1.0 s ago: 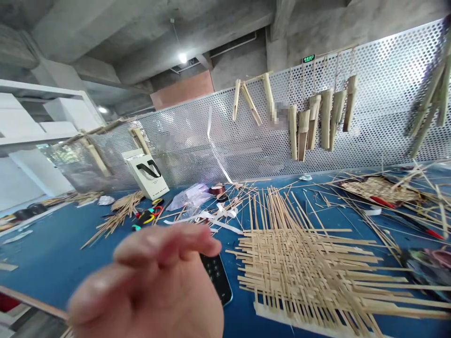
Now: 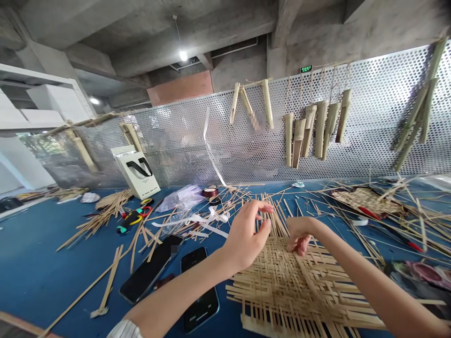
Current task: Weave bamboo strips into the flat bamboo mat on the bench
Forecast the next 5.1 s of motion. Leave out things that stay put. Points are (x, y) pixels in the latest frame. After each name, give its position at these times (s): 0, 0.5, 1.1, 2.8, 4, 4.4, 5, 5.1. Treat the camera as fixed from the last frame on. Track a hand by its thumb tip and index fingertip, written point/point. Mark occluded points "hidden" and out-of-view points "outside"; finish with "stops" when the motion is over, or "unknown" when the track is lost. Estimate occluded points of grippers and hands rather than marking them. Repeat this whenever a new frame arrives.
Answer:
flat bamboo strip: hidden hidden (290, 186) (307, 227) (272, 222) (272, 222) (276, 229) (276, 230)
left hand: (267, 221)/(276, 212) (274, 226)/(279, 220) (284, 227)/(284, 230) (283, 282)/(294, 287) (273, 272)/(278, 272) (277, 276)/(284, 288) (280, 283)/(284, 295) (280, 284)/(283, 296)
right hand: (291, 252)/(295, 250) (290, 234)/(292, 235) (289, 176)/(294, 183) (276, 293)/(271, 308) (276, 272)/(282, 282) (279, 272)/(285, 283) (282, 277)/(291, 293) (282, 277)/(291, 293)

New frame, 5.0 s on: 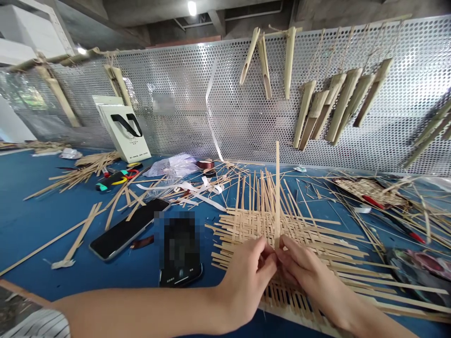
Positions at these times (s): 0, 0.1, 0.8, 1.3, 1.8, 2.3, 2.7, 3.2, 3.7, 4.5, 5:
flat bamboo strip: (278, 199) (277, 200) (279, 195) (298, 204) (277, 198) (277, 201) (277, 193) (278, 202) (279, 200) (271, 207) (259, 212)
left hand: (274, 255)/(276, 267) (273, 255)/(276, 268) (271, 247)/(275, 260) (275, 242)/(287, 258) (278, 252)/(282, 267) (278, 249)/(285, 269) (271, 251)/(277, 263) (271, 257)/(275, 273) (271, 255)/(274, 268) (272, 253)/(273, 274) (269, 248)/(274, 265)
right hand: (277, 248)/(284, 266) (277, 249)/(284, 266) (275, 243)/(279, 253) (277, 242)/(279, 251) (271, 243)/(276, 247) (271, 239)/(282, 256) (272, 246)/(282, 254) (271, 249)/(286, 265) (270, 253)/(285, 265) (275, 255)/(288, 268) (280, 267)/(290, 272)

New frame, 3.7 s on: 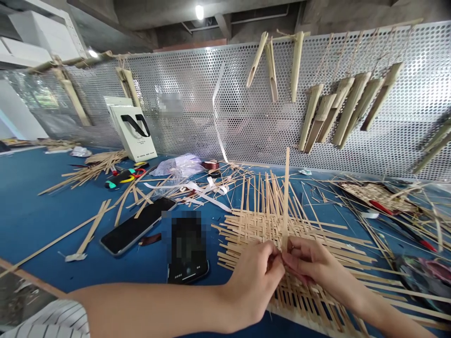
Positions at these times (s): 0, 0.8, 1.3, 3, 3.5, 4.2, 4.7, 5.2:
flat bamboo strip: (286, 202) (278, 209) (266, 212) (276, 201) (277, 198) (288, 248) (336, 275) (321, 277)
thin split bamboo strip: hidden hidden hidden hidden hidden hidden (270, 238) (270, 224)
right hand: (277, 254)/(291, 266) (281, 255)/(295, 269) (287, 268)/(296, 273) (283, 253)/(304, 273) (289, 254)/(309, 277) (286, 255)/(302, 286) (299, 238)/(304, 270) (294, 250)/(290, 261)

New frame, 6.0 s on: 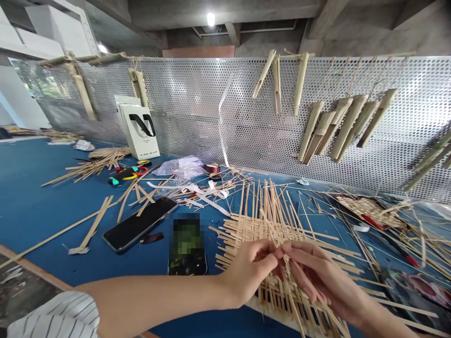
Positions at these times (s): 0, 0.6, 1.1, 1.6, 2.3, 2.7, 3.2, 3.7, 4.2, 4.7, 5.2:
flat bamboo strip: (310, 268) (333, 238) (336, 225) (324, 251) (319, 214) (288, 223) hidden hidden hidden hidden hidden
thin split bamboo strip: (282, 265) (273, 263) (261, 275) (261, 249) (221, 177) hidden hidden hidden hidden hidden hidden
left hand: (280, 253)/(281, 268) (278, 249)/(285, 269) (277, 248)/(283, 269) (270, 222)/(278, 230) (231, 182)/(230, 180) (285, 249)/(278, 225) (285, 248)/(278, 222) (285, 247)/(277, 225) (278, 242)/(270, 220) (274, 252)/(268, 220) (272, 245)/(257, 221)
right hand: (284, 244)/(287, 265) (316, 227)/(314, 237) (337, 220)/(345, 223) (316, 216)/(309, 208) (354, 201)/(349, 208) (302, 217)/(300, 222) (294, 226)/(287, 226) (294, 224)/(288, 227) (307, 225)/(301, 226) (299, 229)/(300, 232) (300, 230)/(298, 231)

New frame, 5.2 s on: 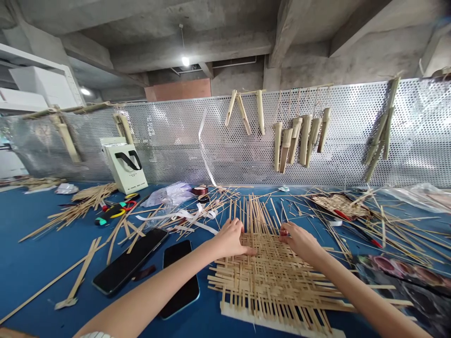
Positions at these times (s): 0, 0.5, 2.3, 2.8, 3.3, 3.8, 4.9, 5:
woven bamboo mat: (269, 266) (269, 266) (268, 260) (267, 254) stops
left hand: (258, 256)/(245, 235) (257, 257)/(244, 235) (239, 229)/(238, 227) (234, 221)/(238, 216) (228, 212)/(231, 217) (226, 217)/(228, 219) (223, 210)/(223, 212) (222, 212)/(223, 213)

